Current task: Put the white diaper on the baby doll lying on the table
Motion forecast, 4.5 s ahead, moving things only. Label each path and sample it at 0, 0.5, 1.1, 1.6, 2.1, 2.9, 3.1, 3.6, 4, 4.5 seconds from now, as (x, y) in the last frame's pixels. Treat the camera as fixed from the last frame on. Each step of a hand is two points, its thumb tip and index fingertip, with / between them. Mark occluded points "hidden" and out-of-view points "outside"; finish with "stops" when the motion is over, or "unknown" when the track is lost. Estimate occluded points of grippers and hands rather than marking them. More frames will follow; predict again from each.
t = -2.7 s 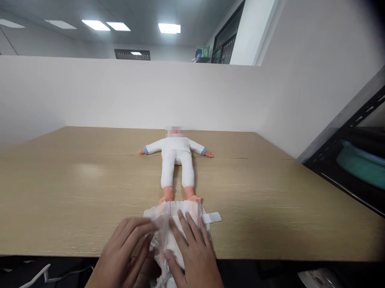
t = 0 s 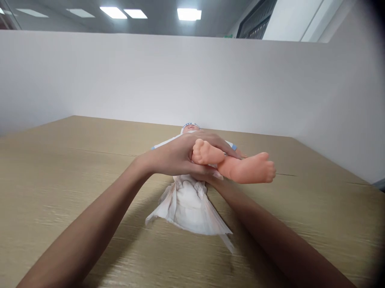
baby doll in white outfit: (191, 148) (194, 151) (193, 161) (193, 160) (193, 174) stops
white diaper: hidden (191, 206) (193, 204) (193, 204) (192, 206) (193, 160) (192, 161) (191, 184) (190, 189) (187, 189)
left hand: (220, 177)/(240, 163) (218, 193)/(232, 177) (156, 208)/(175, 198) (157, 209)/(179, 206) (172, 230)/(182, 204) (185, 139)/(180, 147) (188, 141)/(182, 149) (180, 152)/(176, 156) (228, 180)/(218, 174) (221, 187)/(216, 174)

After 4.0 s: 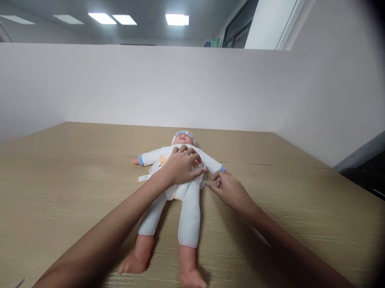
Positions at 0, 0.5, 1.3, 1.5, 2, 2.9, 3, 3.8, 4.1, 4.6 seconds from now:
left hand: (206, 169)/(200, 165) (202, 176)/(199, 165) (202, 176)/(198, 157) (200, 176)/(197, 159) (195, 169)/(197, 160) (150, 173)/(151, 169) (149, 175)/(146, 172) (148, 162)/(147, 168) (151, 162)/(147, 171) (168, 156)/(162, 163)
right hand: (208, 183)/(213, 183) (207, 170)/(215, 181) (197, 162)/(200, 169) (198, 162)/(196, 166) (205, 173)/(204, 171) (198, 181)/(191, 164) (199, 181)/(191, 164) (158, 170)/(153, 174) (157, 163)/(164, 170) (173, 148)/(179, 159)

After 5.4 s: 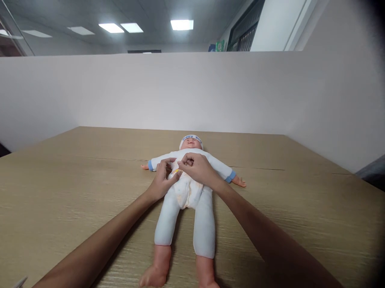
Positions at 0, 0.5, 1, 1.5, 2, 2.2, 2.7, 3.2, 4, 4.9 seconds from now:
left hand: (180, 171)/(176, 160) (179, 171)/(179, 164) (175, 172)/(181, 168) (178, 205)/(170, 209) (188, 199)/(177, 196) (188, 200)/(180, 202) (186, 200)/(181, 203) (186, 200)/(177, 196) (185, 197)/(186, 190) (176, 184)/(172, 193)
right hand: (180, 163)/(185, 168) (182, 166)/(187, 169) (193, 177)/(191, 182) (200, 218)/(200, 218) (197, 208)/(201, 207) (196, 209)/(198, 212) (197, 216)/(194, 208) (200, 202)/(207, 194) (199, 203)/(202, 204) (202, 200)/(204, 202)

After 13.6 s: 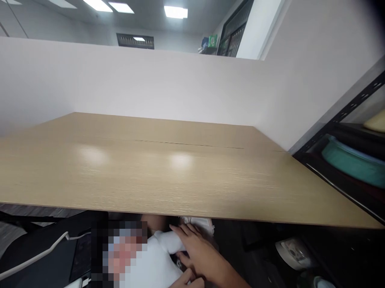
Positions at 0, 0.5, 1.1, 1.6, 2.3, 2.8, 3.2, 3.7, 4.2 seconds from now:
baby doll in white outfit: (161, 270) (152, 257) (172, 246) (182, 203) (179, 161) (180, 142) (180, 141) (179, 138) (178, 137)
right hand: (180, 255)/(170, 232) (175, 251)/(165, 242) (210, 219)/(204, 213) (212, 187)/(214, 185) (201, 157)/(203, 158) (197, 142)/(201, 142) (205, 144)/(207, 140) (209, 145)/(211, 140) (209, 144)/(211, 142)

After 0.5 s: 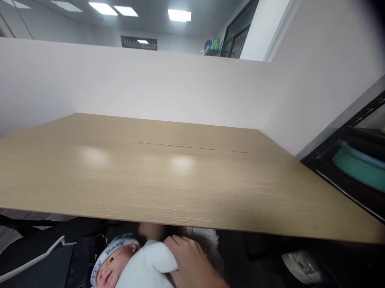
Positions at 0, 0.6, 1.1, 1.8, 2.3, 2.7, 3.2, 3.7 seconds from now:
baby doll in white outfit: (152, 274) (175, 267) (185, 213) (182, 165) (182, 145) (183, 143) (181, 141) (181, 140)
left hand: (153, 247)/(151, 218) (135, 266)/(141, 234) (155, 190)/(156, 178) (163, 158)/(156, 155) (167, 142)/(160, 139) (158, 141)/(156, 136) (152, 141)/(149, 139) (152, 142)/(149, 139)
right hand: (176, 264)/(165, 254) (215, 233)/(209, 226) (216, 195)/(218, 192) (204, 161)/(206, 161) (200, 145)/(204, 145) (208, 147)/(210, 143) (212, 148)/(214, 144) (213, 147)/(214, 145)

